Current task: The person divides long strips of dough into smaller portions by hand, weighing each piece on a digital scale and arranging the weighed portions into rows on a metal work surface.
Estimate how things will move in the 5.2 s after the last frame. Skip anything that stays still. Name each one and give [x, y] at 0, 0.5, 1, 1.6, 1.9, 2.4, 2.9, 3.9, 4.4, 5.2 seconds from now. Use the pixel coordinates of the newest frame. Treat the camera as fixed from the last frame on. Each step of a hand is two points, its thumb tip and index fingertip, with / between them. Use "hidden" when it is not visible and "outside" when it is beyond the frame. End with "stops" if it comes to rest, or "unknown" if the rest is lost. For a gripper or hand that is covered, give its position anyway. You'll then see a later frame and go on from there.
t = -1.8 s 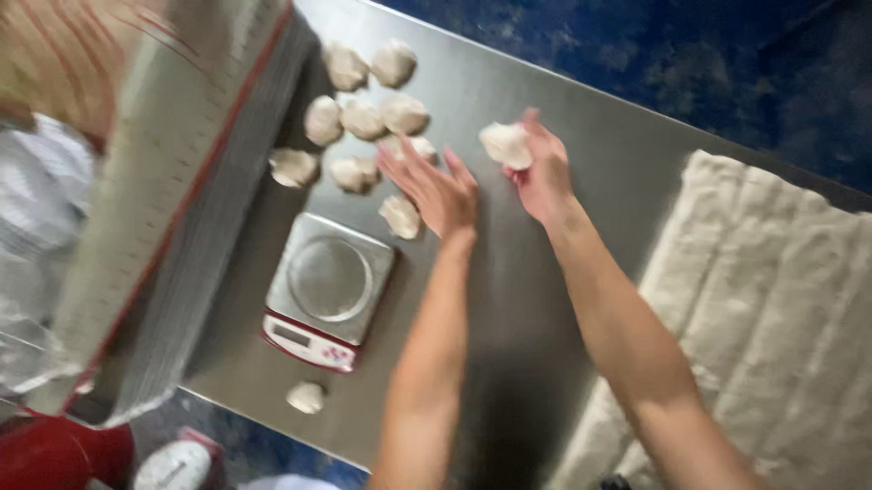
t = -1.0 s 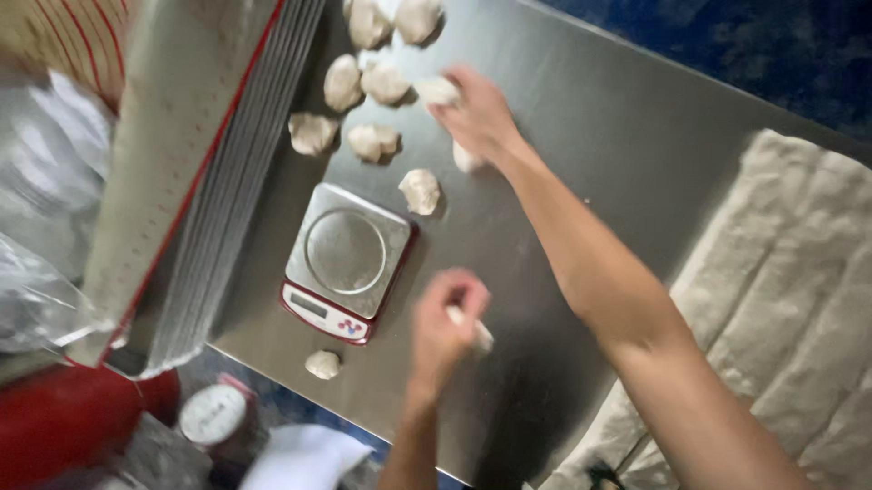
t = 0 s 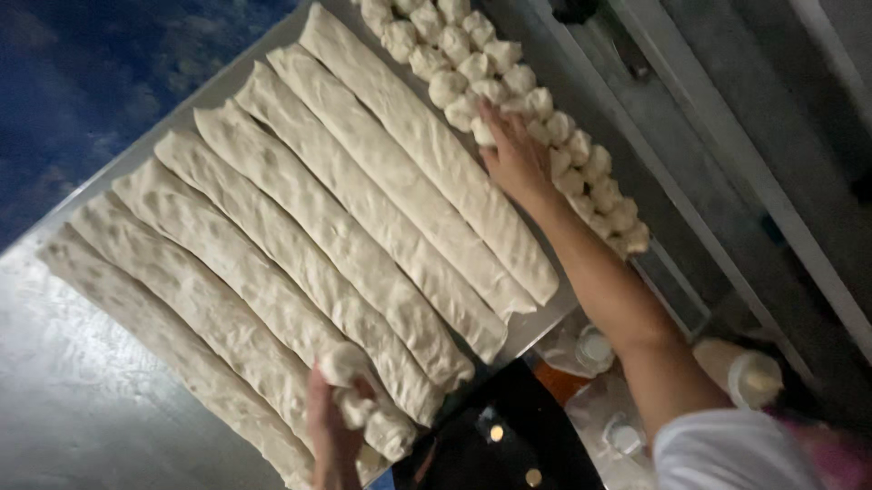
dough portion: [486, 131] [526, 139] [550, 153] [550, 153] [550, 153] hidden hidden hidden hidden hidden
dough portion: [343, 365] [427, 311] [566, 187] [596, 168] [596, 168] hidden hidden hidden hidden hidden
dough portion: [515, 112] [572, 118] [642, 127] [642, 127] hidden hidden hidden hidden hidden hidden
dough portion: [354, 406] [422, 358] [472, 313] [560, 222] [555, 195] hidden hidden hidden hidden hidden
dough portion: outside outside outside outside outside outside outside [229, 405] [561, 237] [579, 214]
dough portion: outside outside outside outside outside outside outside [121, 424] [238, 391] [577, 247]
dough portion: outside outside outside outside outside outside outside [121, 469] [256, 437] [512, 351]
left hand: [354, 371]/[340, 353] [407, 318]/[407, 301] [479, 274]/[469, 265] [490, 265]/[479, 245] [416, 316]/[416, 304] outside outside outside [238, 403]/[241, 383] [537, 324]/[531, 300]
right hand: [486, 148]/[483, 102] [512, 148]/[517, 133] [539, 203]/[548, 177] [561, 223]/[564, 200] [553, 208]/[552, 181] [424, 279]/[417, 262] [145, 458]/[144, 447] [230, 410]/[232, 377] [544, 242]/[582, 227] [575, 250]/[592, 231]

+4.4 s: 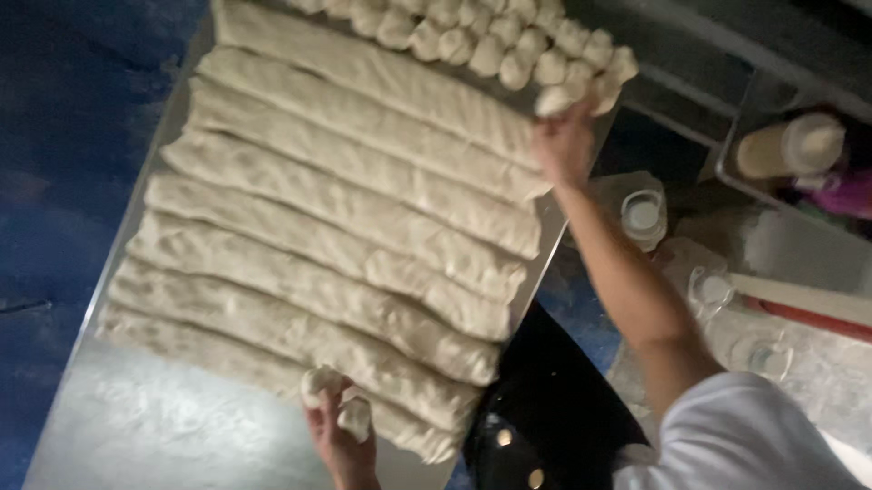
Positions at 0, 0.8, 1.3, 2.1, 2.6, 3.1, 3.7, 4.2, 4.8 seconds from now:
long dough strip: [381, 82] [381, 82] [381, 82] [381, 82] [380, 79] [454, 66] [225, 471] outside outside
dough portion: [555, 101] [560, 64] [560, 64] hidden hidden hidden hidden hidden hidden
dough portion: [322, 385] [577, 103] [566, 98] [566, 98] hidden hidden hidden hidden hidden
dough portion: [354, 415] [554, 229] [579, 161] [597, 115] [597, 115] hidden hidden hidden hidden
left hand: [324, 392]/[320, 376] [566, 189]/[551, 174] [563, 158]/[540, 140] [421, 221]/[412, 215] [277, 34]/[208, 50] [394, 46]/[393, 19] outside outside outside
right hand: [540, 117]/[572, 82] [573, 106]/[583, 79] [584, 158]/[576, 139] [540, 152]/[545, 117] [498, 138]/[517, 122] [493, 99]/[517, 87] [443, 269]/[442, 229] outside outside

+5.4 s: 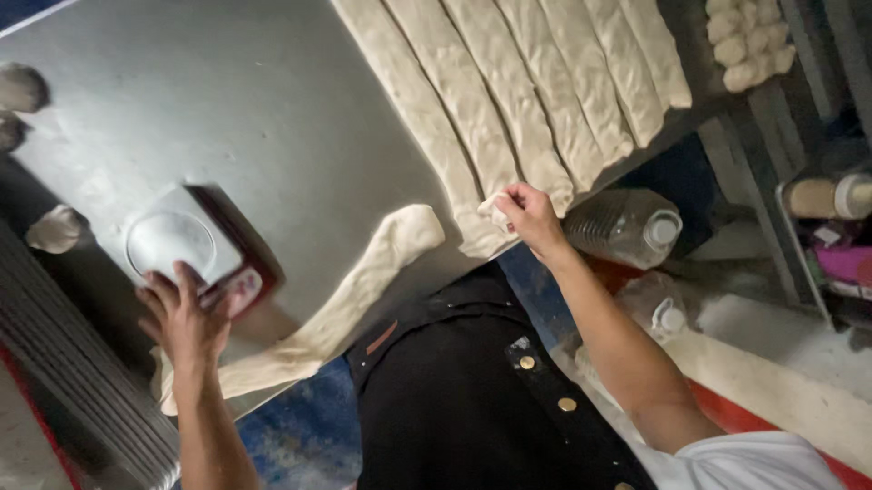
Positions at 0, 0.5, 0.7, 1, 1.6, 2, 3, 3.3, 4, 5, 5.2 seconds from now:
red and silver digital scale: [198, 255] [200, 227] stops
long dough strip: [320, 333] [321, 336] [328, 326] [317, 349] [252, 373] [238, 392] [255, 353] [264, 354] [226, 371] [208, 380] [211, 381]
small dough scrap: [496, 207] [429, 213] hidden hidden hidden hidden hidden hidden hidden hidden hidden
dough portion: hidden hidden hidden hidden hidden hidden outside [144, 232] [145, 223] stops
left hand: [238, 298]/[177, 261] [419, 251]/[403, 206] [434, 232]/[411, 217] [343, 238]/[394, 230] [332, 321]/[298, 290] [292, 333]/[255, 315] [270, 307]/[270, 313] [238, 337]/[233, 326] [258, 340]/[243, 317] [210, 340]/[241, 343] [230, 339]/[258, 348]
right hand: [500, 196]/[498, 197] [442, 243]/[437, 210] [445, 202]/[440, 199] [411, 261]/[404, 211] [293, 301]/[292, 290] [266, 286]/[287, 277] outside [133, 280]/[117, 240] [251, 322]/[256, 312] [202, 347]/[189, 335] [223, 350]/[218, 339]

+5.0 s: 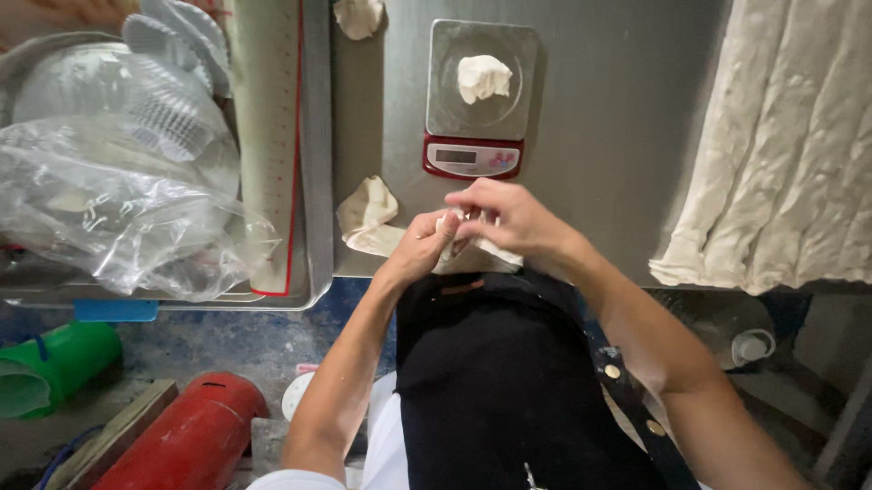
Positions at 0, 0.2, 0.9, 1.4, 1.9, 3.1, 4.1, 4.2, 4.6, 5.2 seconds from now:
long dough strip: [395, 241] [395, 242] [411, 247] [428, 248] [438, 254] [422, 254] [423, 232] [426, 241] [427, 244] [414, 249]
dough portion: [484, 78] [484, 78] [472, 68] hidden hidden outside stops
left hand: [455, 216]/[466, 234] [467, 227]/[473, 247] [537, 248]/[543, 211] [510, 239]/[498, 214] [505, 223]/[513, 214] [465, 220]/[466, 206] [465, 210]/[450, 175] [460, 218]/[449, 198] [457, 215]/[451, 207] [467, 221]/[473, 221]
right hand: [465, 223]/[458, 204] [473, 235]/[473, 223] [451, 94]/[458, 60] [660, 68]/[664, 45] [538, 218]/[540, 175] [467, 220]/[467, 207] [506, 131]/[509, 96] [516, 125]/[523, 82] [495, 113]/[502, 69] [477, 226]/[479, 217]

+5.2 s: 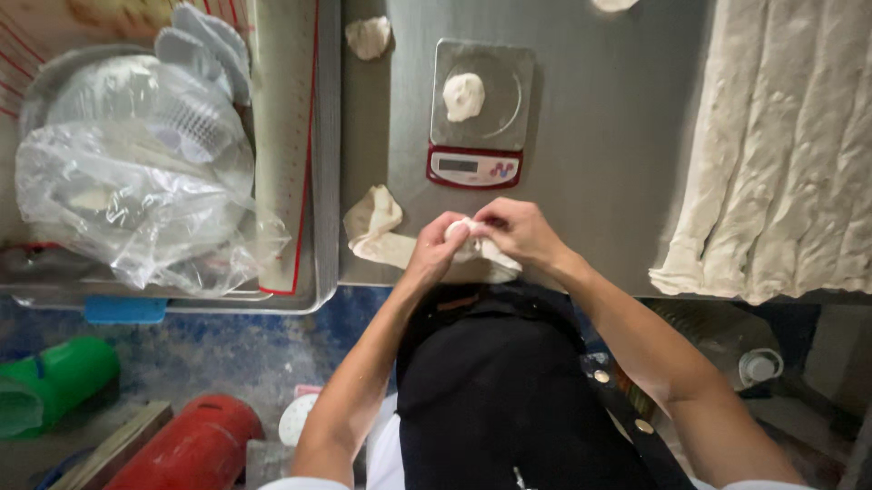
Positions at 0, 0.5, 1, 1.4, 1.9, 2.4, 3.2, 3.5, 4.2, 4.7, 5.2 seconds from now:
long dough strip: [416, 252] [426, 252] [437, 262] [443, 253] [432, 250] [422, 253] [418, 245] [412, 244] [426, 240] [431, 235] [422, 241]
dough portion: [463, 95] [463, 95] [463, 73] [638, 39] stops
dough portion: hidden hidden hidden hidden [539, 194] [504, 122] [487, 81] [487, 81] [475, 55] outside outside
left hand: [466, 225]/[473, 225] [500, 226]/[494, 224] [529, 239]/[530, 213] [540, 215]/[537, 207] [524, 235]/[521, 198] [494, 230]/[489, 222] [482, 235]/[476, 215] [493, 244]/[492, 228] [492, 247]/[497, 219] [485, 204]/[489, 184] [493, 210]/[494, 174]
right hand: [476, 228]/[478, 220] [542, 98]/[515, 90] [473, 67]/[477, 68] [611, 118]/[615, 135] [522, 186]/[527, 194] [479, 182]/[519, 106] [490, 236]/[492, 230] [496, 233]/[494, 229] [473, 55]/[478, 49] [512, 124]/[500, 124] [507, 185]/[500, 184]

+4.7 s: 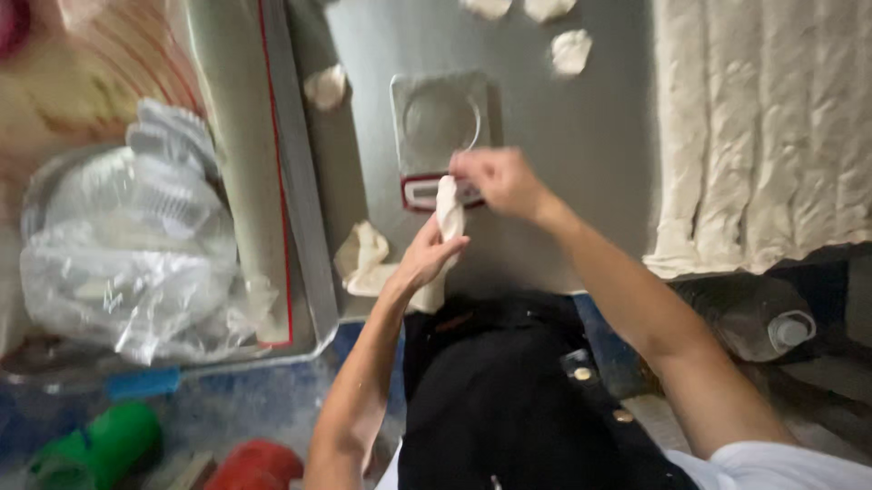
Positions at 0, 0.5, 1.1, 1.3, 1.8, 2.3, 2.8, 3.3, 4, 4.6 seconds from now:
long dough strip: [416, 276] [406, 285] [396, 282] [389, 284] [398, 284] [385, 291] [396, 287] [397, 288] [413, 289] [394, 292]
dough portion: hidden [489, 225] [439, 132] [430, 137] [430, 137] [430, 137] [430, 137] [425, 137] [498, 66] [498, 66]
dough portion: hidden hidden hidden hidden hidden hidden hidden hidden [460, 233] [489, 345]
left hand: [461, 238]/[463, 219] [469, 243]/[462, 210] [455, 255]/[451, 240] [444, 248]/[441, 236] [469, 260]/[467, 253] [436, 252]/[418, 220] [468, 263]/[456, 247] [491, 273]/[486, 243] [459, 249]/[456, 235] [471, 246]/[477, 238]
right hand: [466, 164]/[456, 166] [477, 218]/[471, 217] [440, 180]/[437, 147] [455, 261]/[443, 233] [473, 251]/[472, 248] [423, 187]/[429, 128] [469, 250]/[468, 245] [415, 158]/[415, 124] [488, 173]/[476, 164] [467, 321]/[469, 325]

